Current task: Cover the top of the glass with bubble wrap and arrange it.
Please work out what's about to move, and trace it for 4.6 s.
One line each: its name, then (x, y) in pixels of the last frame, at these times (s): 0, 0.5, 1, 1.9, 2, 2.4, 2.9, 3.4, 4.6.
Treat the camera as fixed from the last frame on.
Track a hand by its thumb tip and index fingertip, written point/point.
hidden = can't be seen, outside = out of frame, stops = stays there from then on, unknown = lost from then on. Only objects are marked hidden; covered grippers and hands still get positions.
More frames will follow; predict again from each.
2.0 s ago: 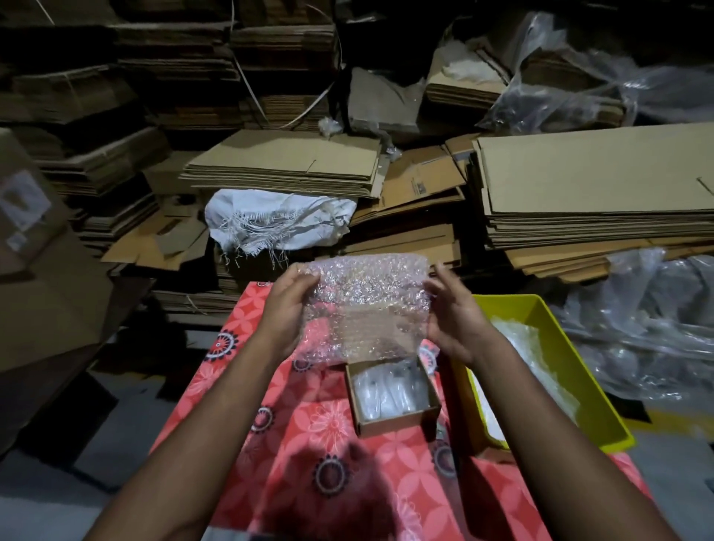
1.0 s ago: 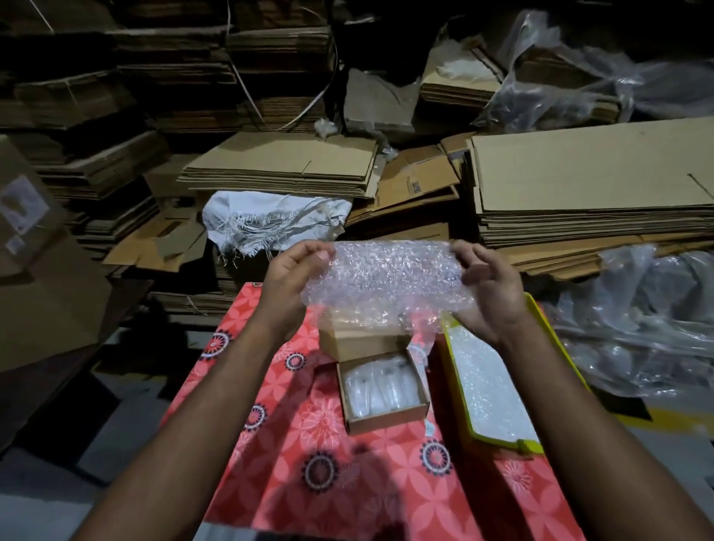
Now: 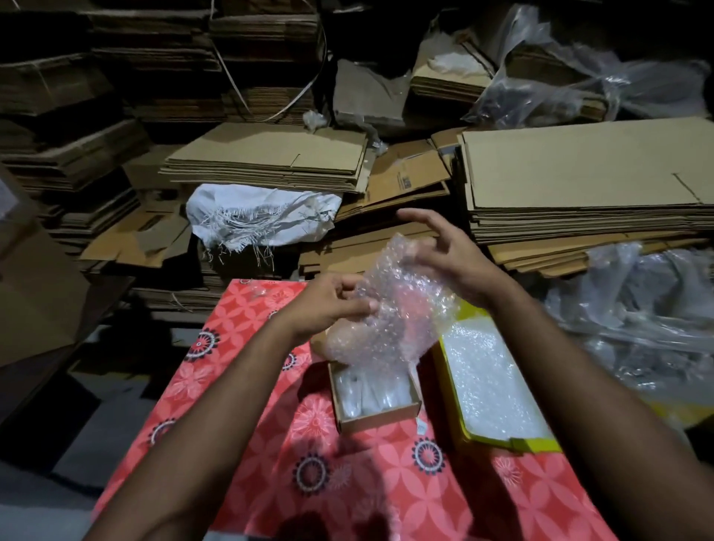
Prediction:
clear bubble wrap sheet: (393, 307) (383, 295) (381, 312) (374, 317) (372, 315) (373, 326) (362, 353) (351, 387) (338, 392)
left hand: (377, 309)/(382, 296) (353, 292)/(355, 279) (355, 297)/(360, 290) (344, 306)/(339, 313) (355, 325)/(344, 311) (344, 332)/(343, 323) (337, 355)/(336, 347) (332, 374)/(327, 357) (338, 409)/(329, 389)
right hand: (402, 254)/(398, 222) (401, 300)/(402, 298) (421, 298)/(397, 286) (407, 293)/(389, 316) (389, 316)/(393, 312) (394, 326)/(389, 320) (386, 346)/(382, 347) (354, 392)/(359, 390) (344, 382)/(341, 381)

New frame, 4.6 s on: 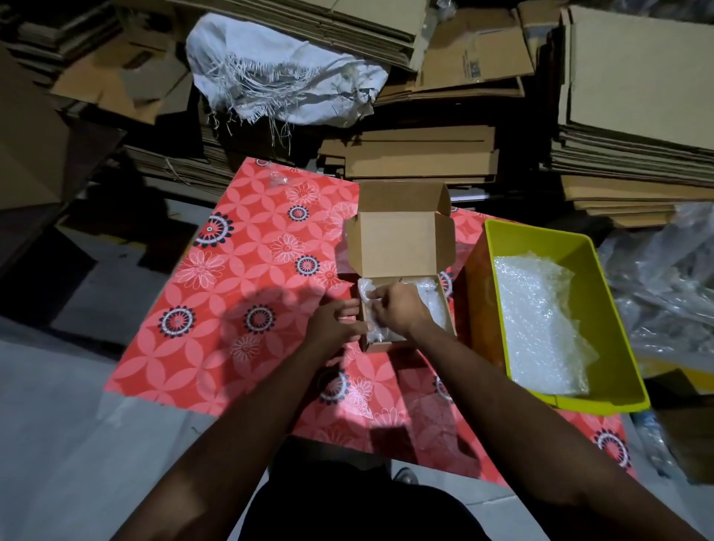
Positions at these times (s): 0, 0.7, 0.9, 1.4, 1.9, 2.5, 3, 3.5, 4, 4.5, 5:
left hand: (367, 330)/(357, 306) (367, 334)/(358, 303) (368, 335)/(358, 301) (366, 337)/(359, 301) (368, 336)/(359, 298) (365, 338)/(360, 298) (371, 339)/(365, 298) (372, 337)/(371, 293) (367, 336)/(365, 294) stops
right hand: (376, 303)/(372, 300) (376, 306)/(370, 299) (378, 324)/(372, 294) (369, 325)/(373, 300) (372, 309)/(366, 290) (366, 319)/(368, 295) (367, 331)/(373, 308) (404, 321)/(424, 283) (411, 301)/(422, 287) (422, 295)/(427, 286) (402, 301)/(395, 289)

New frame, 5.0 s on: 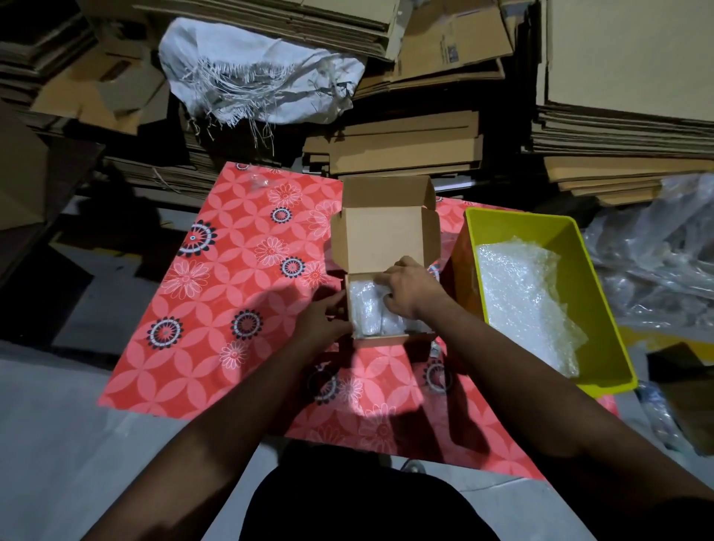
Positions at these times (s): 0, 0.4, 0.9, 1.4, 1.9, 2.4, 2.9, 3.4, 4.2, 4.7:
clear bubble wrap sheet: hidden hidden hidden hidden hidden (517, 301) (521, 255) (421, 277) (395, 245) (418, 257)
left hand: (352, 331)/(349, 289) (352, 330)/(348, 287) (347, 330)/(348, 290) (347, 335)/(353, 293) (347, 328)/(355, 291) (365, 316)/(361, 293) (473, 287)/(467, 291) (421, 247)/(425, 244) (378, 229)/(383, 210) (372, 214)/(394, 210)
right hand: (387, 296)/(380, 285) (397, 300)/(390, 283) (426, 314)/(421, 289) (434, 313)/(433, 302) (492, 272)/(490, 274) (516, 319)/(514, 320) (517, 295)/(519, 266) (455, 269)/(437, 278) (440, 236)/(438, 228) (468, 224)/(461, 217)

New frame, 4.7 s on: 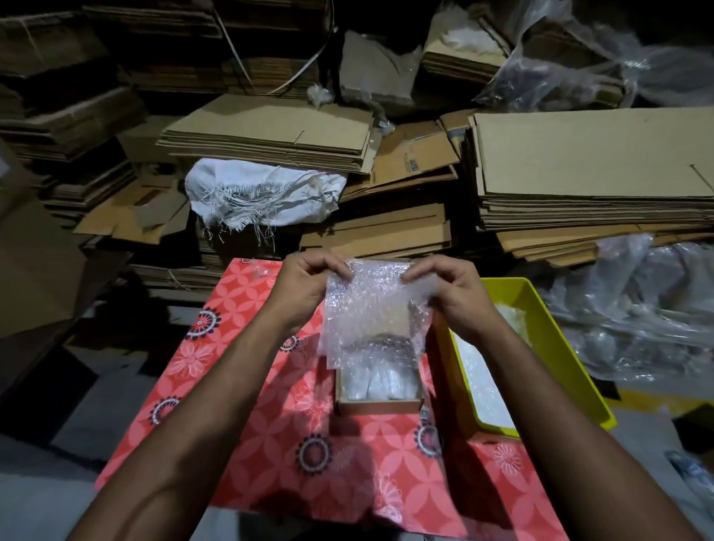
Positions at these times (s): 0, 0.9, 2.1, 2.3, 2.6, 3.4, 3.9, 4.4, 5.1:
clear bubble wrap sheet: (377, 310) (390, 290) (388, 299) (388, 301) (389, 305) (380, 363) (375, 392) stops
left hand: (340, 281)/(352, 274) (361, 290)/(364, 269) (362, 301)/(362, 288) (363, 303)/(362, 290) (356, 309)/(359, 297) (351, 372)/(352, 356) (347, 398)/(356, 391) (353, 403)/(346, 408) (360, 410)/(355, 391)
right hand: (414, 282)/(402, 276) (412, 291)/(403, 282) (425, 286)/(429, 292) (400, 307)/(396, 301) (418, 311)/(402, 297) (402, 369)/(396, 347) (408, 402)/(401, 398) (399, 400)/(395, 397) (395, 409)/(389, 406)

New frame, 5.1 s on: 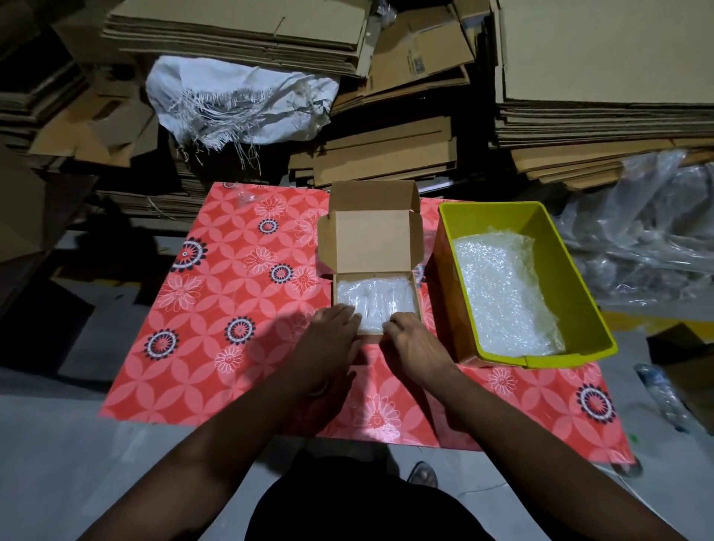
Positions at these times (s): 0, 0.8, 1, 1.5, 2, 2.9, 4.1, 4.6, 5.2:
clear bubble wrap sheet: (373, 326) (371, 327) (371, 327) (364, 327) (366, 329) (380, 335) (394, 334) (382, 330) (382, 331)
left hand: (360, 341)/(354, 322) (353, 327)/(346, 327) (354, 332)/(346, 330) (349, 356)/(359, 332) (353, 352)/(356, 338) (358, 359)/(365, 346) (378, 364)/(378, 346) (386, 374)/(392, 337) (408, 373)/(394, 359)
right hand: (395, 339)/(389, 336) (395, 338)/(390, 334) (396, 337)/(390, 334) (372, 324)/(359, 306) (378, 316)/(353, 295) (393, 346)/(395, 341) (411, 320)/(394, 309) (409, 321)/(389, 305) (404, 331)/(392, 304)

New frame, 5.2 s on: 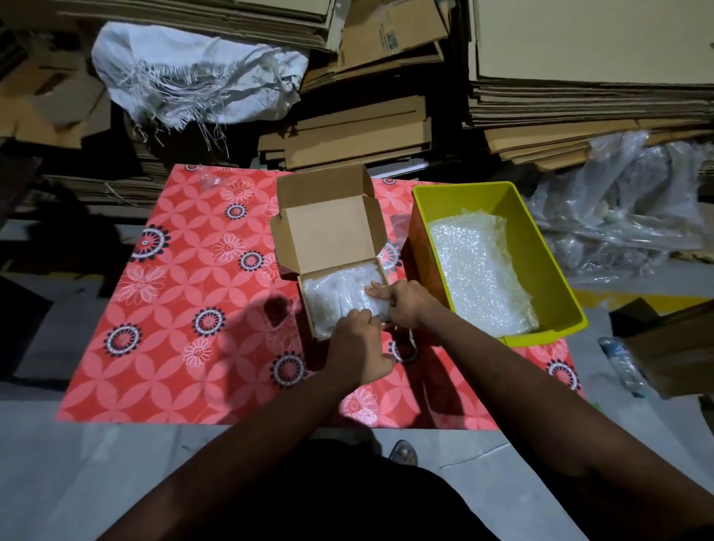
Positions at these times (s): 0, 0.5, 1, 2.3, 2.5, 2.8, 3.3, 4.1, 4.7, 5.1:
left hand: (383, 357)/(370, 344) (376, 351)/(376, 325) (338, 358)/(341, 342) (332, 322)/(323, 271) (335, 328)/(329, 275) (337, 331)/(323, 282) (336, 332)/(319, 280) (313, 348)/(313, 338) (337, 345)/(347, 312) (345, 333)/(355, 302)
right hand: (380, 316)/(367, 289) (385, 319)/(368, 289) (389, 342)/(386, 319) (370, 310)/(365, 278) (368, 301)/(361, 280) (368, 298)/(360, 277) (386, 297)/(381, 282) (372, 336)/(354, 321) (425, 260)/(418, 250) (446, 293)/(456, 287)

